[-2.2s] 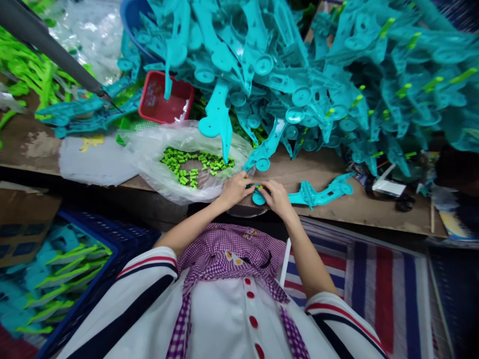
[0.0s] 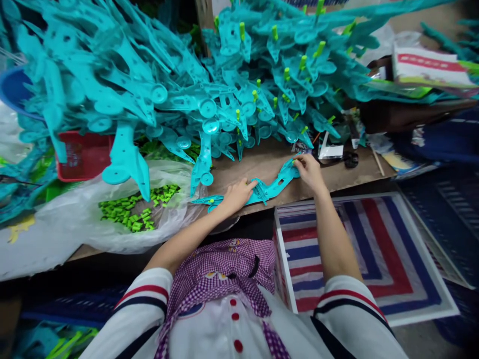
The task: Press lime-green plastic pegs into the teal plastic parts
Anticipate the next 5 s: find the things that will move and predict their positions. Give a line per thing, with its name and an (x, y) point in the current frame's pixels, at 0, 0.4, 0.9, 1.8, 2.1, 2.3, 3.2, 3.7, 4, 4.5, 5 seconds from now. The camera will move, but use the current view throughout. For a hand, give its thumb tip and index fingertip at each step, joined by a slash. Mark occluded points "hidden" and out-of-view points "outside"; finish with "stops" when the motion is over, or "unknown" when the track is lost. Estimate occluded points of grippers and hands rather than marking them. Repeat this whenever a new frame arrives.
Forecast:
long teal plastic part: (260, 191) (259, 192) (258, 193) (280, 215) outside outside hidden hidden hidden hidden hidden
long teal plastic part: hidden hidden hidden hidden hidden hidden hidden outside (149, 67) (280, 205) (256, 206)
handful of lime-green pegs: hidden hidden hidden hidden hidden hidden hidden hidden (55, 272) (171, 239) (200, 224)
small lime-green peg: (211, 200) (211, 200) (211, 200) (437, 12) hidden hidden hidden hidden hidden hidden hidden
small lime-green peg: (295, 161) hidden hidden (336, 184) (472, 154) hidden hidden hidden hidden hidden hidden
left hand: (251, 191)/(257, 184) (251, 191)/(257, 185) (250, 191)/(257, 185) (219, 205)/(231, 200) (201, 225)/(209, 225) (207, 230)/(213, 226) (117, 221)/(140, 219) (141, 266)/(155, 264) (47, 255)/(49, 260) (170, 230)/(171, 223) (197, 218)/(203, 205)
right hand: (295, 160)/(293, 160) (292, 163)/(288, 162) (291, 164)/(288, 161) (332, 197)/(334, 187) (432, 160)/(430, 169) outside (62, 104)/(88, 101) (12, 88)/(57, 100) (206, 178)/(220, 170) (317, 206)/(327, 208) (227, 221)/(227, 207)

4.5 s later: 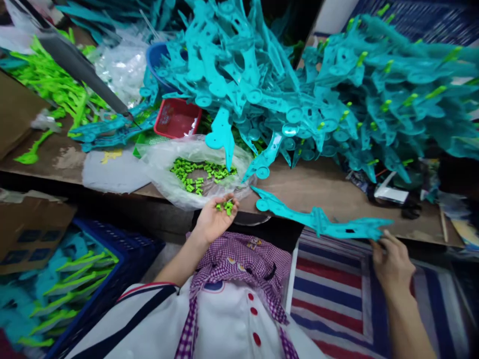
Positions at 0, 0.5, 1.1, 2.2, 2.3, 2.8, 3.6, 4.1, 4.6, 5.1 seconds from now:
long teal plastic part: (319, 221) (312, 209) (312, 209) (311, 208) (311, 208) (311, 205) (303, 204) (303, 204) (302, 208) (301, 210)
handful of lime-green pegs: (225, 206) (243, 205) (236, 199) (246, 185) (246, 185) (245, 185) (229, 189) (244, 196) hidden hidden
small lime-green peg: hidden hidden hidden hidden hidden (269, 194) (253, 193) stops
left hand: (226, 199)/(230, 193) (244, 199)/(252, 191) (238, 188)/(241, 186) (259, 193)/(258, 189) (259, 193)/(258, 189) (258, 193)/(258, 191) (239, 182)/(242, 180) (246, 184)/(257, 182) (316, 203)/(313, 200) (314, 204)/(308, 205)
right hand: (362, 236)/(371, 243) (275, 212)/(277, 200) (251, 180)/(251, 181) (270, 192)/(270, 196) (268, 194)/(268, 197) (264, 195)/(264, 198) (268, 160)/(261, 152) (263, 202)/(259, 201) (348, 191)/(348, 194) (348, 190)/(345, 195)

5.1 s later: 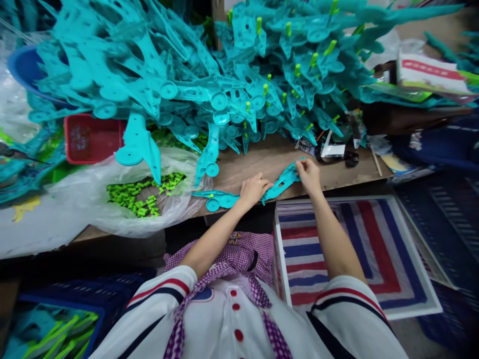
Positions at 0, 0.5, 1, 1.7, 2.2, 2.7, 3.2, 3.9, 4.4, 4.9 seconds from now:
long teal plastic part: (264, 193) (265, 194) (266, 195) (276, 213) (293, 220) outside hidden hidden hidden hidden
long teal plastic part: hidden hidden hidden hidden hidden hidden hidden outside (283, 188) (267, 180)
small lime-green peg: (210, 195) (210, 195) (210, 195) (213, 196) (214, 166) hidden hidden hidden hidden hidden
small lime-green peg: hidden hidden hidden (324, 192) (392, 226) outside hidden hidden hidden hidden
left hand: (273, 185)/(270, 186) (272, 185)/(269, 186) (273, 185)/(270, 187) (285, 210)/(278, 211) (303, 254)/(287, 238) (212, 219)/(213, 212) (189, 223)/(201, 226) (147, 219)/(160, 213) (176, 188)/(167, 179) (158, 179)/(160, 176)
right hand: (297, 161)/(298, 166) (298, 163)/(298, 166) (294, 164)/(295, 167) (328, 194)/(327, 183) (392, 217)/(396, 212) outside (177, 40)/(194, 53) (175, 111)/(189, 92) (256, 207)/(270, 207) (241, 205)/(260, 188)

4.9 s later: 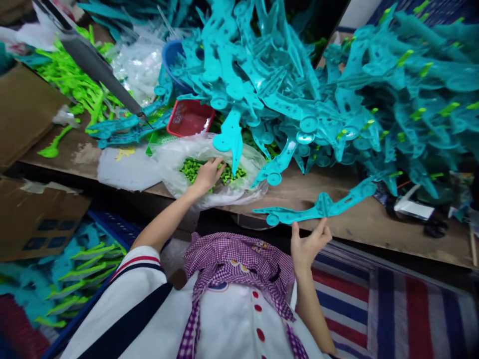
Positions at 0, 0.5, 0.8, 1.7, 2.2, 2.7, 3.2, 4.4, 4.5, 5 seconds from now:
long teal plastic part: (324, 207) (325, 205) (324, 218) (330, 206) (330, 209) (331, 206) (331, 205) (333, 208) (333, 208) (322, 207)
handful of lime-green pegs: hidden (242, 195) (249, 194) (272, 173) hidden hidden hidden (273, 197) (278, 197) hidden
small lime-green peg: hidden hidden hidden hidden (285, 191) hidden hidden hidden (311, 194) (311, 194)
left hand: (223, 166)/(224, 164) (246, 185)/(247, 186) (257, 185)/(259, 186) (280, 175)/(283, 170) (265, 200)/(275, 192) (264, 201)/(273, 194) (264, 200)/(272, 193) (277, 201)/(284, 189) (286, 200)/(291, 190) (314, 208)/(321, 205)
right hand: (289, 221)/(313, 213) (277, 205)/(286, 198) (274, 207)/(283, 202) (290, 184)/(290, 182) (287, 192)/(287, 197) (287, 190)/(290, 199) (281, 190)/(286, 199) (284, 198)/(281, 199) (310, 200)/(305, 200) (348, 226)/(343, 224)

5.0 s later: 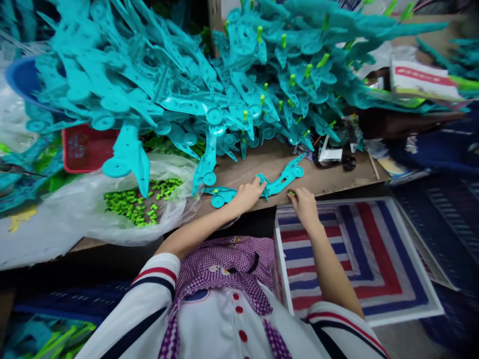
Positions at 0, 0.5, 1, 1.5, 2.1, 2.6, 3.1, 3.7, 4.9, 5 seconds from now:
long teal plastic part: (263, 186) (261, 187) (261, 188) (260, 188) (263, 191) (412, 99) hidden hidden hidden hidden
long teal plastic part: hidden hidden hidden hidden hidden hidden hidden (72, 69) (280, 185) (268, 178)
handful of lime-green pegs: hidden hidden hidden hidden (230, 196) (186, 231) (184, 243) (143, 224) (223, 228) (221, 225)
left hand: (259, 190)/(266, 184) (255, 194)/(263, 187) (255, 194)/(263, 187) (255, 194)/(264, 187) (238, 202)/(250, 195) (201, 223)/(206, 218) (193, 232)/(200, 222) (141, 207)/(154, 199) (226, 216)/(228, 217) (224, 213)/(226, 212)
right hand: (289, 193)/(288, 192) (303, 163)/(301, 162) (300, 164)/(296, 163) (294, 165)/(289, 165) (286, 191)/(281, 182) (386, 193)/(379, 185) unknown

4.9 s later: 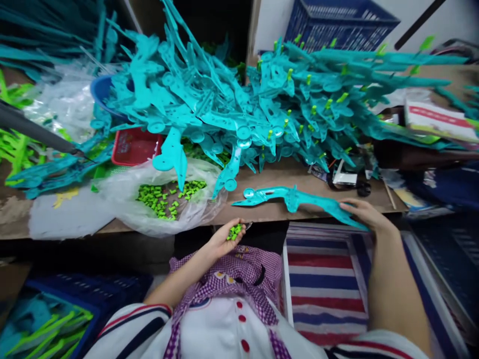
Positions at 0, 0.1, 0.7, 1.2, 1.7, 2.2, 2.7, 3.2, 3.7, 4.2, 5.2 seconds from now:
long teal plastic part: (293, 199) (281, 191) (273, 187) (273, 187) (273, 187) (281, 188) (282, 186) (280, 184) (280, 184) (281, 185) (275, 187)
handful of lime-green pegs: (235, 231) (234, 228) (227, 222) (222, 215) (216, 209) hidden hidden hidden hidden hidden (240, 191)
small lime-green peg: hidden hidden hidden hidden (251, 189) (255, 193) (250, 197) (246, 200) (246, 200) (245, 199) hidden
left hand: (239, 221)/(241, 222) (238, 217)/(240, 217) (231, 212)/(234, 207) (226, 204)/(226, 201) (226, 205)/(225, 201) (234, 207)/(235, 201) (234, 206)/(236, 202) (234, 207)/(237, 203) (234, 207)/(237, 203) (234, 207)/(237, 203) (240, 178)/(250, 171)
right hand: (340, 203)/(341, 202) (328, 188)/(335, 184) (236, 216)/(234, 219) (234, 199)/(232, 200) (247, 189)/(248, 191) (252, 194)/(252, 195) (248, 196)/(247, 198) (245, 201)/(244, 200) (244, 201)/(243, 200) (243, 200)/(243, 201) (243, 196)/(241, 188)

